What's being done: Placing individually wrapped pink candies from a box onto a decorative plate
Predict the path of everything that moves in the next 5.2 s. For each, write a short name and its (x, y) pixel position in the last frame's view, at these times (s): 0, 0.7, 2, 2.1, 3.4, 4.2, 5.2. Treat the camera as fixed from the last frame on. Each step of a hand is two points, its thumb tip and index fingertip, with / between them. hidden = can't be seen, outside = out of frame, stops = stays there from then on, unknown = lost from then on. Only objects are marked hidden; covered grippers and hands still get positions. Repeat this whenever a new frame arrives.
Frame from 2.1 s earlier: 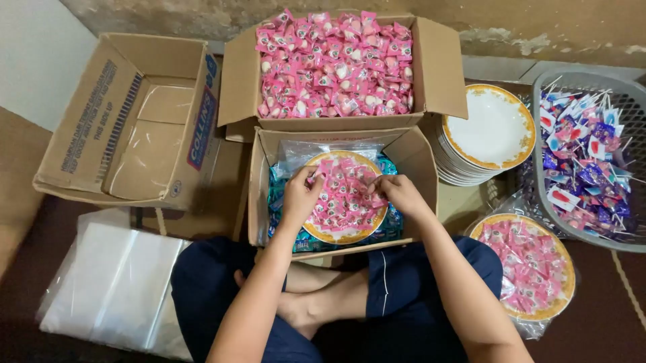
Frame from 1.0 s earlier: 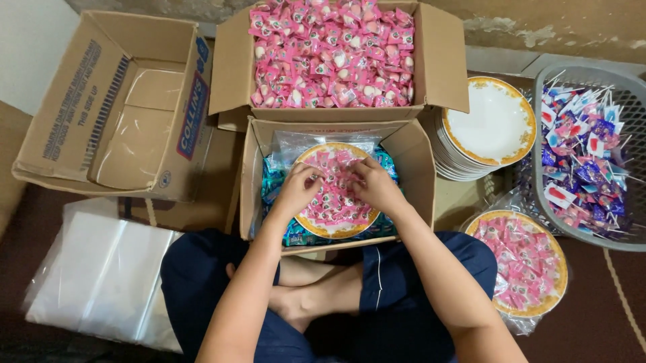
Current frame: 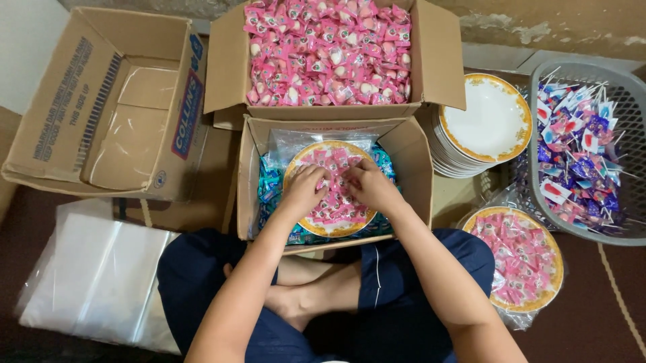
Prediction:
pink wrapped candy: hidden hidden hidden (378, 63) (360, 157) (341, 178) hidden
left hand: (327, 190)/(329, 181) (336, 204)/(321, 193) (312, 114)/(309, 106) (306, 116)/(304, 105) (319, 184)/(318, 164) (320, 172)/(315, 165) (309, 169)/(315, 161)
right hand: (348, 190)/(348, 179) (346, 193)/(344, 181) (362, 74)/(363, 58) (375, 63)/(374, 55) (353, 169)/(357, 154) (334, 189)/(336, 174) (330, 175)/(331, 167)

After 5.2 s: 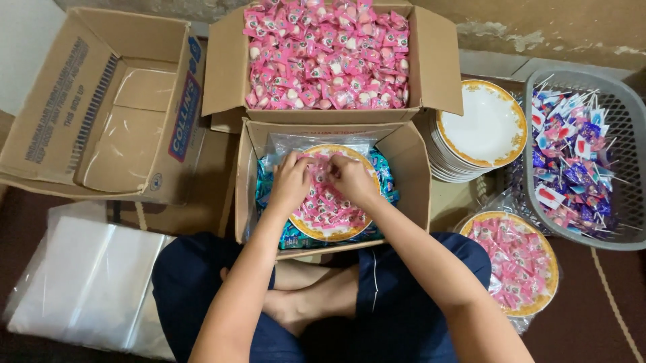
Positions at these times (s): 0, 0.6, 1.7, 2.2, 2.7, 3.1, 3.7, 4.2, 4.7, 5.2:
pink wrapped candy: hidden hidden hidden hidden (314, 93) (305, 96) (302, 167) (298, 184) stops
pink wrapped candy: hidden hidden hidden hidden (397, 88) (393, 94) (369, 139) (350, 174) (355, 172) hidden
left hand: (307, 172)/(314, 164) (328, 193)/(328, 178) (291, 149)/(297, 144) (313, 102)/(312, 91) (324, 104)/(316, 93) (311, 108)/(309, 90) (306, 177)/(306, 162) (307, 193)/(307, 182) (308, 190)/(310, 175) (307, 188)/(305, 177)
right hand: (328, 178)/(329, 170) (359, 174)/(363, 168) (367, 151)/(367, 144) (382, 97)/(378, 70) (387, 101)/(389, 83) (394, 95)/(394, 88) (374, 143)/(377, 135) (347, 177)/(346, 171) (352, 178)/(349, 173) (350, 175)/(354, 170)

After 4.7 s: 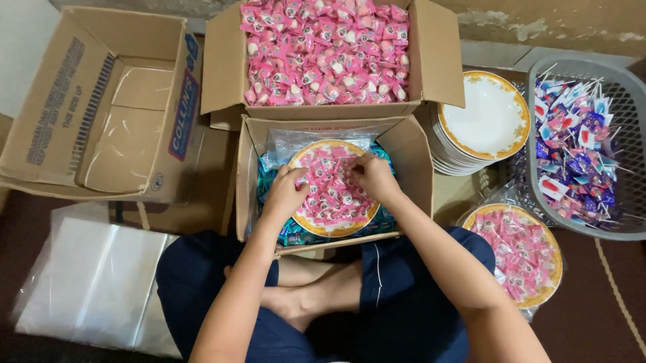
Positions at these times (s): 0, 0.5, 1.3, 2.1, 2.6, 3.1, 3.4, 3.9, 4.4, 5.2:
pink wrapped candy: hidden hidden hidden hidden hidden hidden (407, 73) (375, 146) (361, 172) hidden
left hand: (309, 188)/(311, 173) (307, 186)/(306, 175) (312, 191)/(312, 182) (308, 175)/(308, 172) (302, 134)/(300, 132) (313, 94)/(313, 82) (319, 90)/(324, 75) (308, 160)/(316, 157) (317, 183)/(323, 157) (321, 179)/(323, 157)
right hand: (352, 175)/(350, 170) (351, 172)/(355, 167) (371, 166)/(371, 162) (371, 165)/(370, 159) (405, 100)/(407, 99) (391, 93)/(389, 76) (403, 79)/(404, 63) (378, 143)/(385, 129) (365, 183)/(360, 171) (354, 193)/(345, 179)

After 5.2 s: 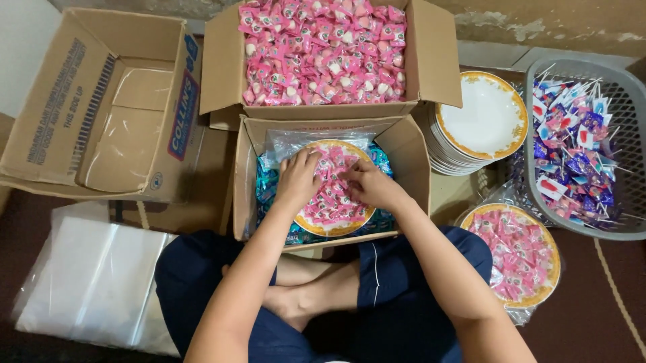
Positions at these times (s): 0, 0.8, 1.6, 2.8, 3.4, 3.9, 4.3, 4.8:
pink wrapped candy: hidden hidden hidden hidden hidden (293, 87) (294, 89) (307, 162)
pink wrapped candy: hidden hidden hidden hidden hidden (380, 82) (392, 83) (367, 162)
left hand: (319, 178)/(320, 156) (320, 164)/(318, 164) (318, 171)/(324, 166) (310, 169)/(313, 171) (287, 115)/(290, 106) (296, 95)/(289, 85) (299, 98)/(298, 77) (310, 167)/(313, 155)
right hand: (351, 191)/(342, 177) (350, 191)/(337, 178) (350, 174)/(357, 164) (363, 162)/(364, 156) (394, 97)/(394, 88) (381, 93)/(382, 77) (391, 85)/(393, 81) (372, 170)/(373, 161)

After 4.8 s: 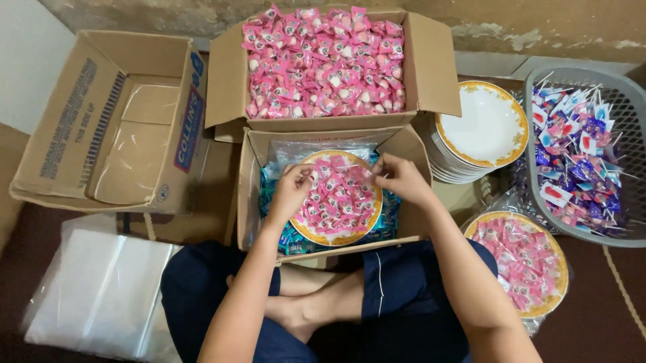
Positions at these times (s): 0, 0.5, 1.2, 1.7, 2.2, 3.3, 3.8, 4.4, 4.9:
pink wrapped candy: hidden hidden hidden hidden hidden hidden hidden (316, 161) (318, 193)
pink wrapped candy: hidden hidden hidden hidden hidden hidden (387, 90) (369, 161) (351, 186)
left hand: (313, 180)/(315, 168) (310, 191)/(316, 179) (312, 206)/(312, 178) (309, 196)/(304, 181) (314, 196)/(312, 188) (316, 163)/(321, 150) (338, 118)/(340, 104) (322, 175)/(323, 156) (320, 202)/(322, 193)
right hand: (373, 182)/(374, 174) (370, 193)/(370, 186) (365, 189)/(367, 182) (365, 187)/(366, 180) (365, 188)/(365, 180) (382, 113)/(384, 106) (382, 99)/(383, 88) (378, 161)/(378, 155) (356, 196)/(348, 186)

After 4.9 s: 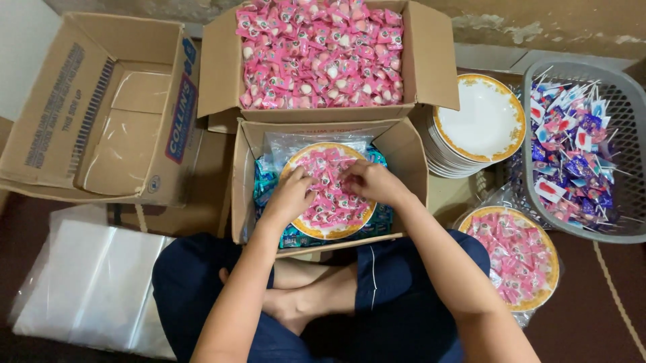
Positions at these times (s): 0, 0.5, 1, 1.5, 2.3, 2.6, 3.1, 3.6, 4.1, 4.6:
pink wrapped candy: hidden hidden hidden hidden hidden (288, 99) (307, 164) (312, 187) (314, 196) hidden
pink wrapped candy: hidden hidden hidden hidden (382, 75) (387, 72) (351, 145) (340, 187) hidden hidden
left hand: (314, 194)/(316, 185) (313, 190)/(315, 170) (311, 187)/(313, 168) (290, 137)/(287, 130) (286, 85)/(283, 78) (293, 100)/(294, 92) (308, 170)/(306, 163) (316, 192)/(318, 189) (317, 205)/(317, 194) (302, 181)/(311, 171)
right hand: (351, 189)/(342, 178) (344, 188)/(343, 180) (345, 182)/(351, 175) (385, 107)/(389, 101) (382, 81)/(374, 66) (384, 69)/(396, 47) (348, 153)/(344, 143) (342, 205)/(343, 191) (358, 182)/(357, 171) (360, 170)/(359, 164)

